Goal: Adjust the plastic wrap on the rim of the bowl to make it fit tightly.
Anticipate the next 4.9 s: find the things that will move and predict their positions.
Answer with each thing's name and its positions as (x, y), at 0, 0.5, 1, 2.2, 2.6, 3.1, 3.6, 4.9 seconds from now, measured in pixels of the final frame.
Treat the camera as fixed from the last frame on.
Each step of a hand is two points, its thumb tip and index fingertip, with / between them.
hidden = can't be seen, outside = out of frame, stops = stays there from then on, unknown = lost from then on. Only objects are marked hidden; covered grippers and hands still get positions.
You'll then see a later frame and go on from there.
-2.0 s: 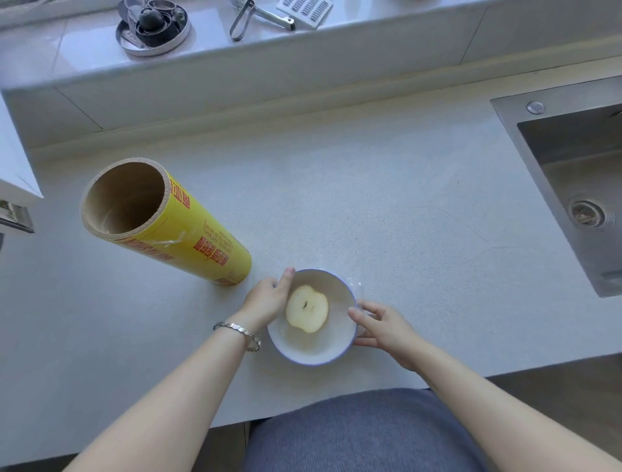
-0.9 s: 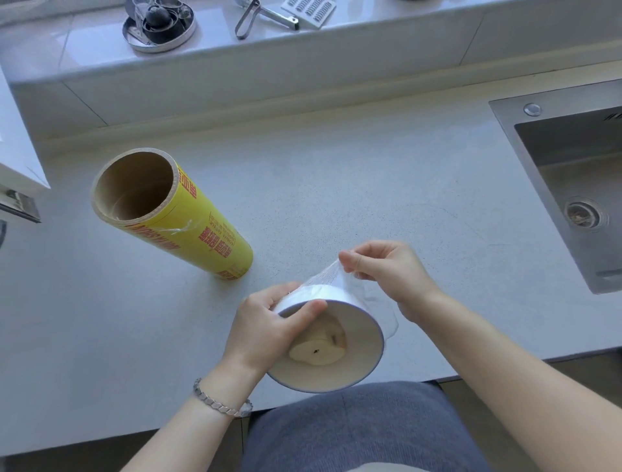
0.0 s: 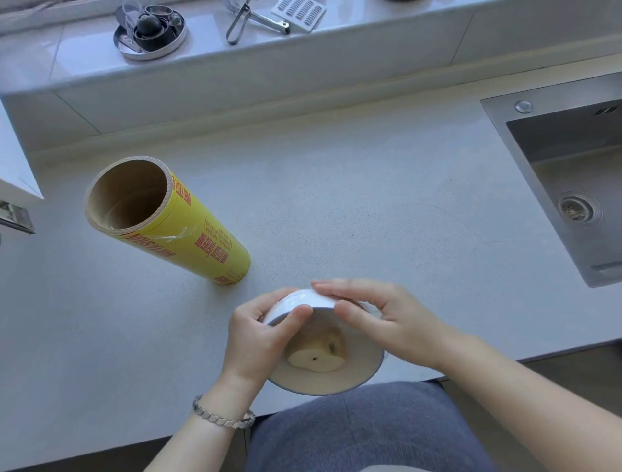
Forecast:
white bowl with blue rim containing half an apple: (325, 345) (330, 320) (330, 343) (328, 354) (334, 368) (335, 383) (331, 386) (343, 379)
clear plastic wrap sheet: (328, 325) (334, 302) (335, 322) (334, 333) (340, 342) (341, 360) (337, 365) (346, 357)
left hand: (308, 311)/(305, 294) (289, 261)/(306, 289) (320, 276)/(307, 314) (332, 315)/(326, 307) (337, 327)/(338, 315) (341, 344)/(347, 322) (327, 340)/(339, 333) (330, 304)/(331, 335)
right hand: (334, 301)/(308, 293) (355, 297)/(340, 290) (348, 295)/(333, 297) (334, 304)/(348, 316) (331, 276)/(335, 284) (323, 317)/(337, 323) (350, 286)/(339, 294) (350, 298)/(338, 322)

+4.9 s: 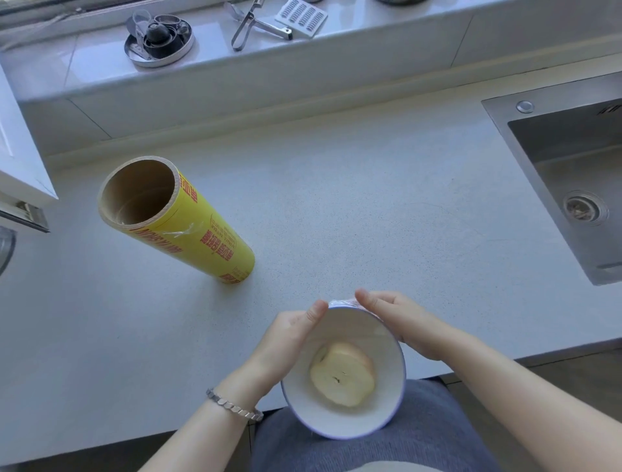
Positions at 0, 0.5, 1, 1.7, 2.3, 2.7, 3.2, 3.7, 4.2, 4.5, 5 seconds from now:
white bowl with blue rim containing half an apple: (344, 372) (344, 373) (345, 378) (348, 381) (342, 386) (343, 339) (336, 345) (324, 345) (329, 356) (335, 359) (338, 322)
clear plastic wrap sheet: (347, 350) (347, 348) (348, 357) (350, 360) (345, 365) (345, 320) (339, 325) (329, 325) (332, 336) (336, 338) (340, 302)
left hand: (331, 298)/(333, 330) (333, 302)/(325, 323) (333, 311)/(324, 345) (333, 316)/(348, 309) (313, 321)/(338, 332) (288, 297)/(311, 284) (306, 277)/(310, 309) (299, 296)/(313, 294) (305, 302)/(316, 301) (303, 295)/(325, 309) (282, 266)/(305, 266)
right hand: (351, 292)/(339, 317) (337, 269)/(334, 282) (330, 304)/(345, 310) (355, 288)/(344, 291) (391, 333)/(351, 340) (365, 304)/(347, 299) (339, 275)/(332, 287) (325, 268)/(338, 289) (355, 251)/(342, 261) (326, 283)/(301, 295) (358, 271)/(337, 287)

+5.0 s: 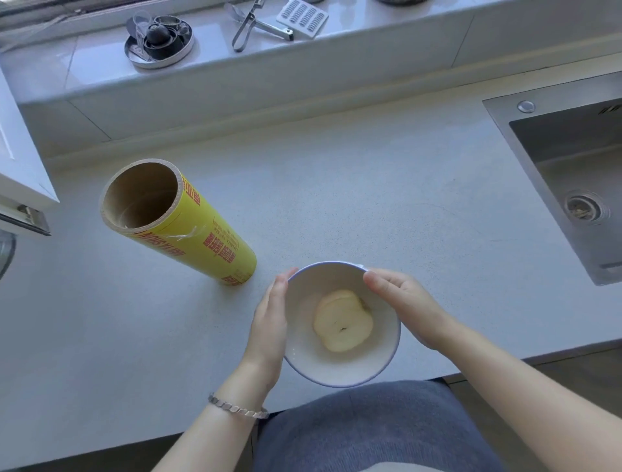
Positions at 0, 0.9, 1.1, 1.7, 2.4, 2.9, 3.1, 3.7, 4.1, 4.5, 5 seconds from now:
white bowl with blue rim containing half an apple: (342, 324) (339, 345) (341, 353) (344, 361) (334, 358) (327, 352) (326, 337) (332, 336) (332, 329) (326, 342) (334, 355)
clear plastic wrap sheet: (344, 305) (344, 324) (346, 330) (348, 339) (337, 338) (330, 331) (329, 316) (334, 316) (334, 308) (330, 321) (340, 332)
left hand: (286, 268)/(309, 268) (327, 295)/(331, 292) (325, 306)/(330, 295) (331, 318)/(334, 303) (308, 306)/(320, 301) (303, 301)/(314, 299) (282, 289)/(304, 293) (304, 269)/(324, 298) (292, 264)/(309, 287) (307, 294)/(314, 291) (322, 304)/(329, 304)
right hand: (362, 273)/(341, 290) (348, 276)/(357, 291) (350, 273)/(362, 290) (337, 285)/(354, 294) (334, 286)/(311, 298) (325, 299)/(307, 306) (350, 287)/(338, 306) (363, 295)/(346, 300) (349, 257)/(337, 272) (339, 293)/(354, 300) (342, 287)/(356, 301)

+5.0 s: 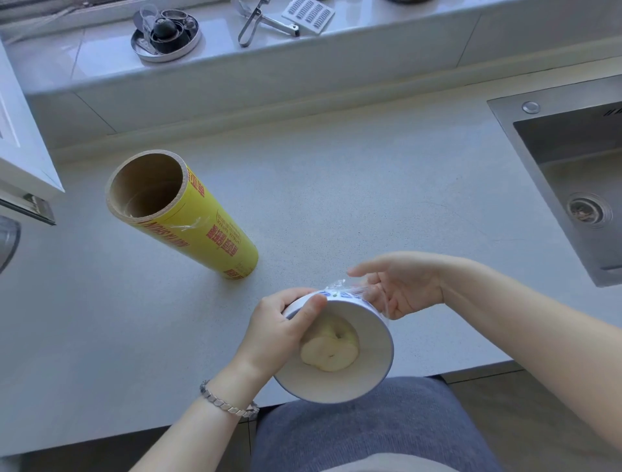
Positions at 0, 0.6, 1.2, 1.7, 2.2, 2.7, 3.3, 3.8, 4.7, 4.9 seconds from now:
white bowl with blue rim containing half an apple: (334, 347) (345, 350) (342, 352) (335, 335) (344, 343) (331, 342) (331, 349) (341, 353) (329, 342) (319, 334)
clear plastic wrap sheet: (340, 325) (349, 330) (346, 332) (339, 315) (346, 323) (336, 322) (335, 329) (345, 333) (332, 322) (324, 314)
left hand: (323, 297)/(330, 298) (332, 307)/(340, 301) (314, 299)/(333, 298) (296, 282)/(322, 284) (331, 278)/(342, 300) (321, 282)/(296, 317) (324, 293)/(298, 321) (321, 295)/(306, 330) (297, 283)/(300, 302) (285, 279)/(291, 297)
right hand: (344, 281)/(357, 296) (331, 280)/(354, 290) (357, 296)/(357, 292) (369, 302)/(328, 292) (334, 287)/(333, 298) (337, 282)/(345, 290) (339, 283)/(349, 300) (333, 291)/(351, 292) (352, 259)/(321, 285) (358, 268)/(343, 279)

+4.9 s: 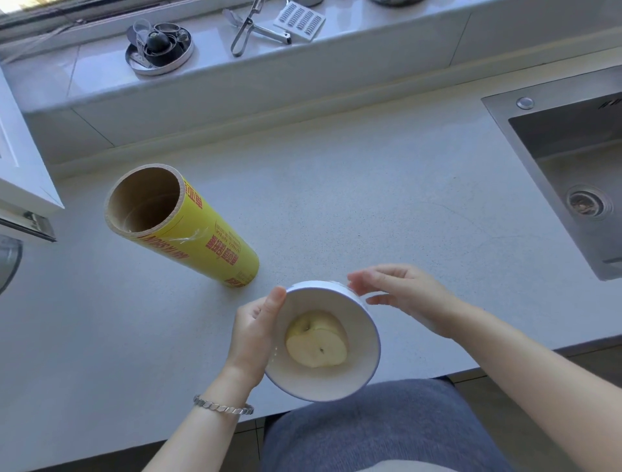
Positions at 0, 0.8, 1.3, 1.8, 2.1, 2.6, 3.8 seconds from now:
white bowl with blue rim containing half an apple: (322, 341) (326, 349) (327, 352) (329, 343) (321, 342) (316, 330) (320, 264)
clear plastic wrap sheet: (326, 320) (331, 328) (331, 332) (332, 323) (325, 322) (318, 313) (319, 253)
left hand: (286, 287)/(293, 305) (292, 292)/(301, 308) (299, 297)/(304, 311) (293, 294)/(307, 306) (278, 293)/(304, 304) (266, 279)/(293, 293) (294, 260)/(283, 256)
right hand: (358, 273)/(343, 284) (336, 279)/(344, 302) (331, 291)/(346, 309) (347, 268)/(316, 280) (387, 248)/(342, 268) (367, 285)/(335, 309) (358, 237)/(348, 254)

